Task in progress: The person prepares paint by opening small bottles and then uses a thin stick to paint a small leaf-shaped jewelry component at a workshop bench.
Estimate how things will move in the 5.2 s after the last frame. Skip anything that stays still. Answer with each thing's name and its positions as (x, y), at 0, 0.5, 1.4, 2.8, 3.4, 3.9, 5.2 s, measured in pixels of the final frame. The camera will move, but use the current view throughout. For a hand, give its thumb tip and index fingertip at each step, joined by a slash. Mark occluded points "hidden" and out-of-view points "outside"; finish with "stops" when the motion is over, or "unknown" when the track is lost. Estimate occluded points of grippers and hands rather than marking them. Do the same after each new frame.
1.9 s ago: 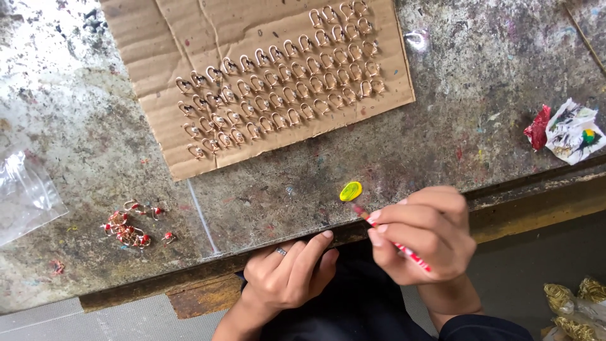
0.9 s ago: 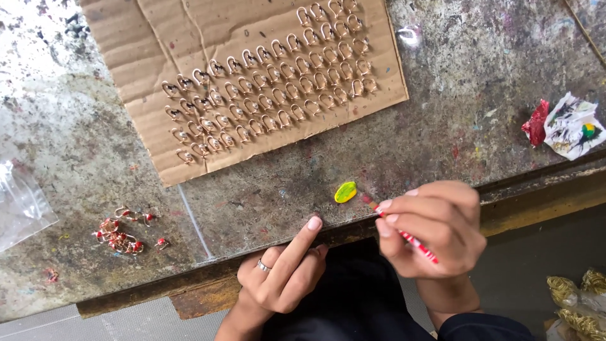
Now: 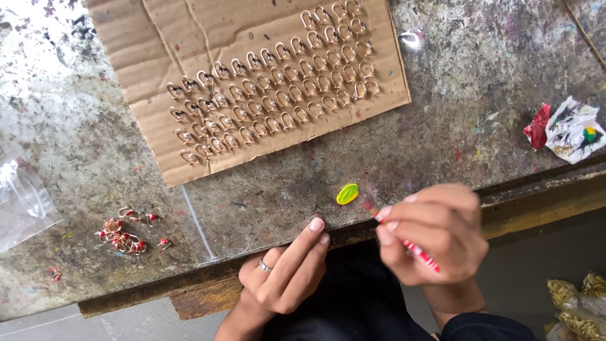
thin red and white paint stick: (401, 235) (403, 232) (393, 242) (388, 237) (394, 233) (388, 238) (388, 242)

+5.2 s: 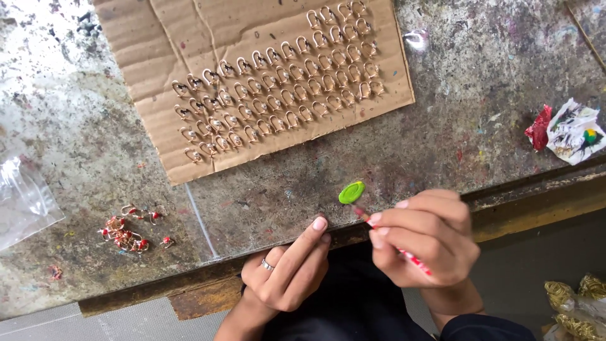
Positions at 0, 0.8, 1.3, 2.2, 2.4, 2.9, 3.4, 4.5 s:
thin red and white paint stick: (392, 241) (393, 239) (394, 241) (406, 235) (406, 231) (404, 229) (397, 233) (403, 226)

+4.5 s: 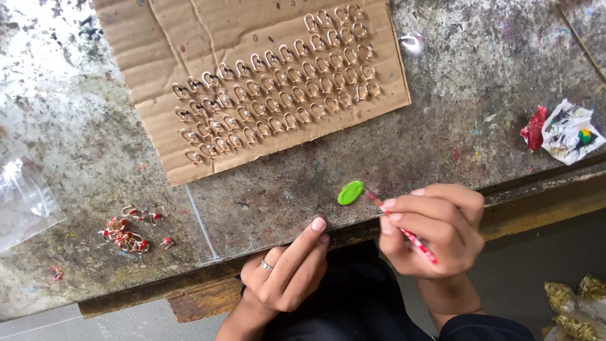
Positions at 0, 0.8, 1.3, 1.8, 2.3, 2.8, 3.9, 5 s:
thin red and white paint stick: (401, 225) (403, 231) (403, 226) (403, 227) (401, 229) (400, 231) (407, 235) (392, 238)
right hand: (378, 222)/(388, 220) (384, 219)/(390, 223) (383, 222)/(391, 220) (384, 222)/(392, 222) (383, 224)/(391, 224) (382, 225)/(390, 226) (390, 223)/(397, 226) (379, 228)/(386, 230)

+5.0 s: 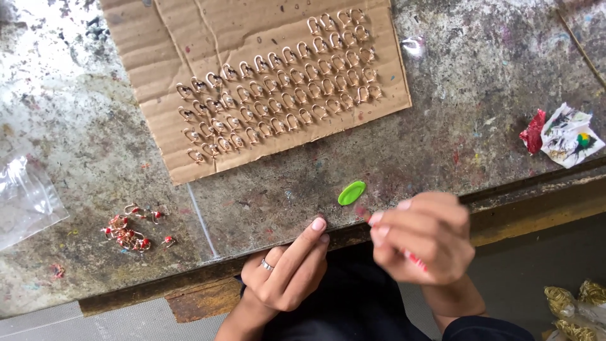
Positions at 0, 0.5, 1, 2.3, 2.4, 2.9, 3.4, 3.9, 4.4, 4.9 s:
thin red and white paint stick: (392, 239) (389, 241) (386, 242) (394, 241) (390, 233) (387, 238) (390, 240) (405, 235) (405, 229) (403, 229)

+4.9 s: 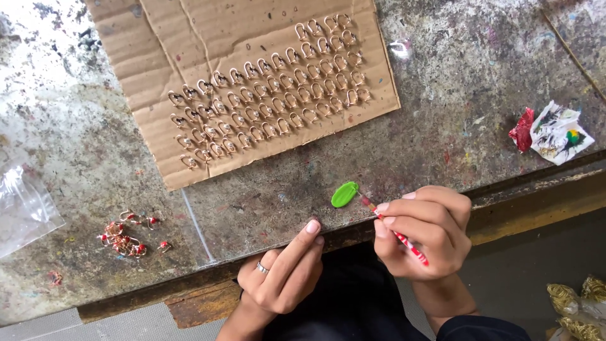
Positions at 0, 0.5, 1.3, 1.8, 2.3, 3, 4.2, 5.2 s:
thin red and white paint stick: (394, 229) (396, 239) (385, 241) (388, 238) (390, 233) (397, 231) (385, 240) (398, 238)

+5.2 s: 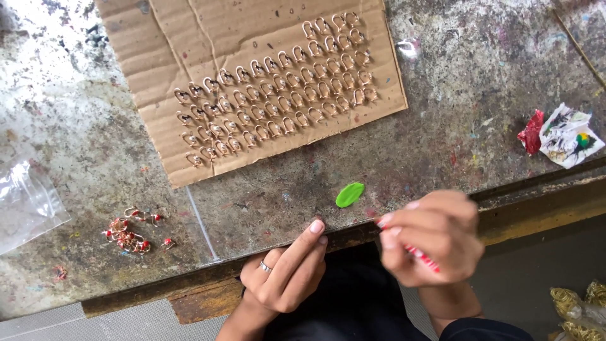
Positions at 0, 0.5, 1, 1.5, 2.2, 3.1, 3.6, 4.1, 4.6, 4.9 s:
thin red and white paint stick: (402, 240) (405, 233) (403, 230) (397, 231) (388, 244) (401, 228) (392, 230) (386, 235) stops
right hand: (388, 228)/(393, 229) (388, 222)/(393, 226) (386, 223)/(394, 226) (378, 226)/(386, 227) (377, 230)/(384, 235) (381, 224)/(391, 223) (374, 226)/(384, 227) (372, 227)/(379, 230) stops

